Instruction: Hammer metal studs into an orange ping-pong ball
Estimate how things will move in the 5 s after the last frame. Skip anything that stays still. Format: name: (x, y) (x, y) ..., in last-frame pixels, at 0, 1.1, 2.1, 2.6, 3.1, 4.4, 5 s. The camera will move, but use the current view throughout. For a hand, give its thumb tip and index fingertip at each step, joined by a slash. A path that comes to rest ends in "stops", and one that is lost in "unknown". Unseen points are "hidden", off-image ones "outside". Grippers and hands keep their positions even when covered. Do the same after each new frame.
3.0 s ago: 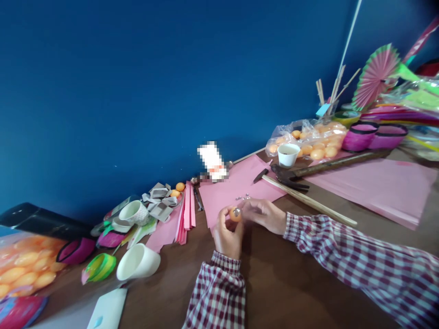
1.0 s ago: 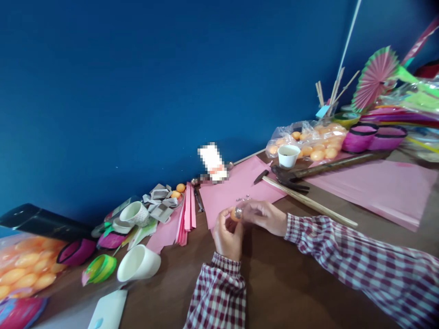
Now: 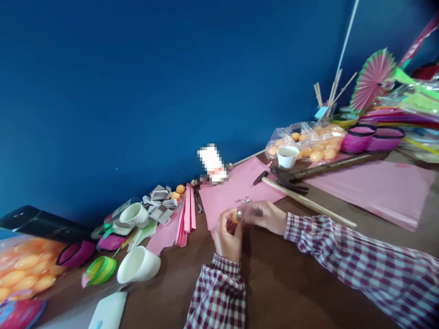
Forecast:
left hand: (245, 221)/(236, 210) (243, 223)/(237, 212) (238, 217)/(235, 209) stops
right hand: (245, 220)/(248, 221) (244, 222)/(237, 213) (245, 218)/(237, 205) (245, 220)/(237, 207) (249, 216)/(241, 200) (280, 188)/(264, 182) (285, 192)/(267, 183)

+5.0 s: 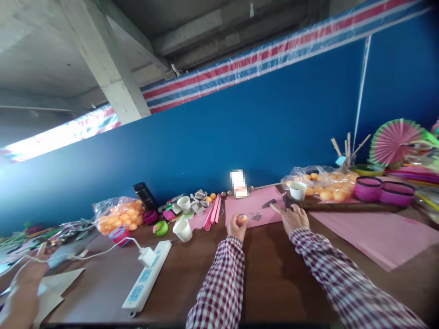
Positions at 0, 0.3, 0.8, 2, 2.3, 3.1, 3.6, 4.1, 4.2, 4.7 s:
orange ping-pong ball with metal studs: (241, 219) (242, 220) (242, 220) (232, 214) (235, 216) stops
small hammer with pale wooden handle: (287, 215) (287, 215) (285, 217) (277, 217) (268, 218) (263, 218) stops
left hand: (247, 221)/(242, 213) (248, 222)/(242, 214) (248, 222)/(242, 214) (237, 216)/(233, 208) (240, 217)/(235, 210) stops
right hand: (285, 213)/(274, 204) (287, 215)/(280, 212) (288, 216)/(287, 218) (271, 216)/(267, 212) (263, 221)/(259, 212) (263, 224)/(256, 211) (263, 225)/(256, 211) (266, 222)/(259, 209) (265, 223)/(258, 210) (263, 224)/(257, 211)

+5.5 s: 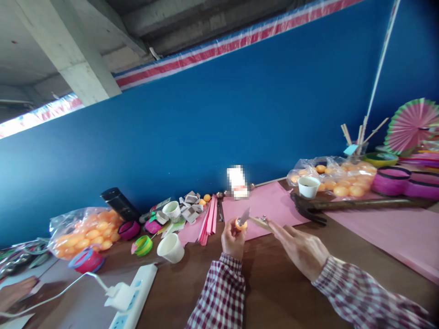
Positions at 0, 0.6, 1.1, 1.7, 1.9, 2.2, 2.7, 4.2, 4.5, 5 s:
small hammer with pale wooden handle: (291, 239) (292, 237) (292, 238) (292, 236) (290, 238) (290, 239) (290, 239) (315, 202) stops
right hand: (281, 236)/(269, 219) (281, 236)/(270, 219) (282, 235)/(270, 219) (284, 233)/(271, 217) (280, 235)/(269, 219) (279, 235)/(269, 219) (280, 236)/(268, 219) (295, 196)/(297, 195) (296, 197)/(294, 194) (262, 213)/(262, 214)

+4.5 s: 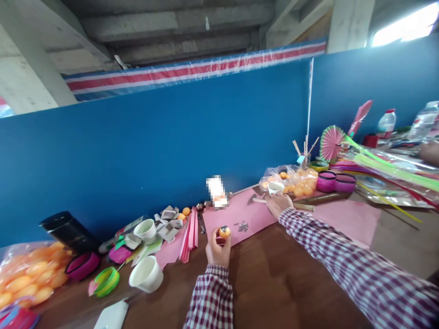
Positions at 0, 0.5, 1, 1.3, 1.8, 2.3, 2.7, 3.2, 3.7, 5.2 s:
orange ping-pong ball with metal studs: (224, 232) (223, 232) (222, 232) (223, 229) (230, 231) (231, 230) stops
right hand: (268, 200)/(267, 198) (243, 218)/(242, 219) (233, 213)/(234, 210) (240, 224)/(238, 226) (241, 230)/(240, 235) (240, 230)/(238, 231) (240, 231)/(240, 231) (240, 231)/(240, 233) stops

